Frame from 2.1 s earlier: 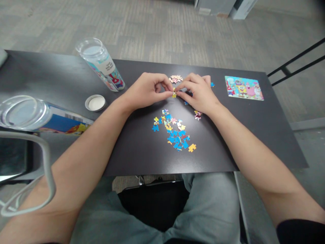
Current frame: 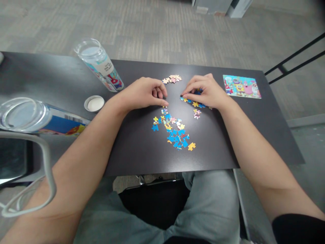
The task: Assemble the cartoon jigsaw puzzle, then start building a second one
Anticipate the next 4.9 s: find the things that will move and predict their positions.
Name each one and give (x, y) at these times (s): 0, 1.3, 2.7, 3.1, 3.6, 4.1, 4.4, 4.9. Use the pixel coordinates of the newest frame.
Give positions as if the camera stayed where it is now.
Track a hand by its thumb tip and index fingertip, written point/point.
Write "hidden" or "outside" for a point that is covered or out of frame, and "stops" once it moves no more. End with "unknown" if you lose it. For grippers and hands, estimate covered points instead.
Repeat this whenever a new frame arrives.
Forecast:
pile of pink, yellow and blue puzzle pieces: (194, 103) hidden (209, 81) stops
left hand: (169, 107)/(165, 99) (166, 92)/(174, 88) (162, 88)/(164, 84) (161, 87)/(161, 85) (153, 85)/(157, 82) (152, 84)/(155, 84) (155, 89)/(155, 87) (164, 97)/(163, 87)
right hand: (181, 95)/(180, 97) (181, 99)/(174, 94) (176, 94)/(175, 95) (173, 93)/(171, 95) (171, 98)/(166, 97) (170, 96)/(164, 94) (166, 106)/(159, 107) (173, 93)/(169, 86)

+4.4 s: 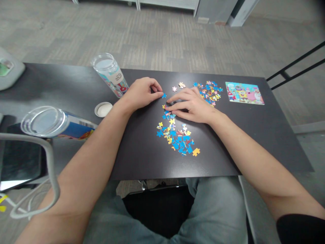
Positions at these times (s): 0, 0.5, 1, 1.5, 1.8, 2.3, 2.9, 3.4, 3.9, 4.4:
pile of pink, yellow and blue puzzle pieces: (209, 92) (209, 92) (200, 88) (217, 91) (217, 91) (217, 91) (217, 91) (198, 92) (198, 89) (199, 88)
pink puzzle piece: (175, 89) (175, 89) (175, 98) (181, 103) (181, 103) (181, 103) (180, 104) (190, 96) hidden hidden
yellow patterned puzzle piece: hidden hidden (181, 85) (176, 88) (173, 95) (170, 93) (168, 98) (171, 111) (172, 109) hidden
left hand: (161, 95)/(160, 94) (169, 103)/(168, 94) (167, 97)/(173, 96) (169, 98)/(179, 95) (171, 97)/(173, 94) (166, 92)/(168, 94) (168, 93)/(167, 92) (173, 106)/(170, 94) (173, 105)/(171, 95) (183, 125)/(178, 104)
right hand: (171, 112)/(164, 112) (177, 99)/(174, 92) (190, 90)/(184, 84) (182, 94)/(178, 90) (179, 97)/(174, 93) (181, 95)/(177, 95) (177, 100)/(173, 94) (191, 92)/(190, 84) (189, 93)/(189, 83) (187, 85)/(187, 79)

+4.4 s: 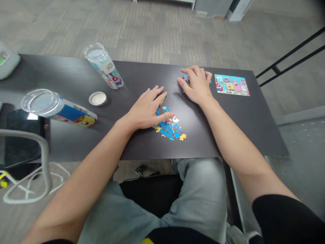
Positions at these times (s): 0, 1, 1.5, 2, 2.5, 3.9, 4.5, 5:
pile of mostly blue puzzle pieces: (168, 123) (154, 106) (156, 103) (161, 92) (160, 92) (155, 95) stops
pile of pink, yellow and blue puzzle pieces: (188, 79) (204, 83) (204, 83) (204, 83) (195, 83) stops
yellow puzzle piece: hidden hidden hidden hidden (176, 89) (178, 100) (177, 105) (176, 104)
left hand: (173, 114)/(169, 95) (170, 106)/(162, 90) (170, 117)/(136, 96) (172, 96)/(147, 80) (159, 81)/(147, 73) (146, 98)/(151, 93) (155, 84)/(157, 80) (155, 86)/(156, 83)
right hand: (177, 77)/(178, 72) (175, 76)/(173, 75) (172, 81)/(169, 80) (173, 84)/(170, 84) (179, 80)/(177, 87) (183, 100)/(180, 95) (177, 108)/(177, 106) (176, 109)/(174, 105)

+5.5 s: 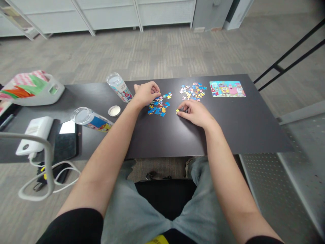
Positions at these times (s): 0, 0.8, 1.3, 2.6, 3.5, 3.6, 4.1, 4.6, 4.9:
yellow puzzle piece: (178, 111) (171, 124) (170, 124) (172, 126) (172, 126) (172, 126) (172, 126) (170, 128) (170, 128)
yellow and white puzzle piece: (158, 96) (166, 126) (166, 126) (164, 129) stops
yellow puzzle piece: hidden hidden hidden (149, 106) (142, 113) (143, 112) (151, 119) (164, 125) (164, 127)
left hand: (159, 95)/(158, 93) (168, 124)/(168, 126) (167, 125)/(167, 126) (155, 119)/(153, 105) (145, 114)/(147, 111) (145, 114)/(146, 109) (153, 123)/(151, 119) (166, 129)/(164, 126) (164, 125)/(164, 125)
right hand: (177, 114)/(178, 112) (170, 129)/(172, 126) (170, 129)/(173, 126) (170, 114)/(166, 112) (170, 115)/(169, 105) (171, 115)/(169, 106) (170, 122)/(167, 108) (170, 128)/(166, 110) (170, 129)/(166, 111)

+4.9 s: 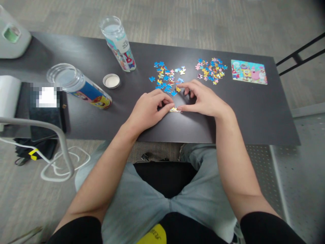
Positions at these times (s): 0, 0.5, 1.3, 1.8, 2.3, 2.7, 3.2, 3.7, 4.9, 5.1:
left hand: (173, 106)/(171, 106) (174, 113)/(172, 107) (159, 92)/(160, 77) (162, 92)/(161, 76) (163, 95)/(162, 77) (163, 95)/(160, 77) (165, 96)/(167, 81) (169, 102)/(176, 94) (167, 101)/(169, 97) (167, 103)/(161, 102)
right hand: (177, 111)/(174, 90) (179, 101)/(176, 90) (176, 99)/(175, 91) (174, 99)/(175, 91) (175, 98)/(176, 90) (176, 98)/(176, 88) (172, 98)/(171, 85) (176, 96)/(173, 87) (175, 107)/(174, 97) (174, 112)/(175, 101)

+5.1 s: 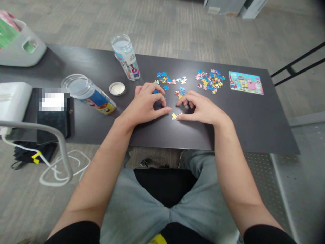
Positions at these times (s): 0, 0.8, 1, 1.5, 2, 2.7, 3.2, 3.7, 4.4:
blue and pink puzzle piece: (167, 108) (169, 111) (169, 113) (169, 112) (168, 114) (168, 113) (168, 113) (169, 113) (170, 115)
left hand: (169, 110)/(163, 109) (170, 113)/(167, 110) (172, 115)/(167, 112) (170, 112)/(168, 109) (170, 112)/(167, 106) (174, 116)/(167, 112) (175, 115)/(167, 113) (178, 116)/(168, 113) (172, 113)/(169, 111)

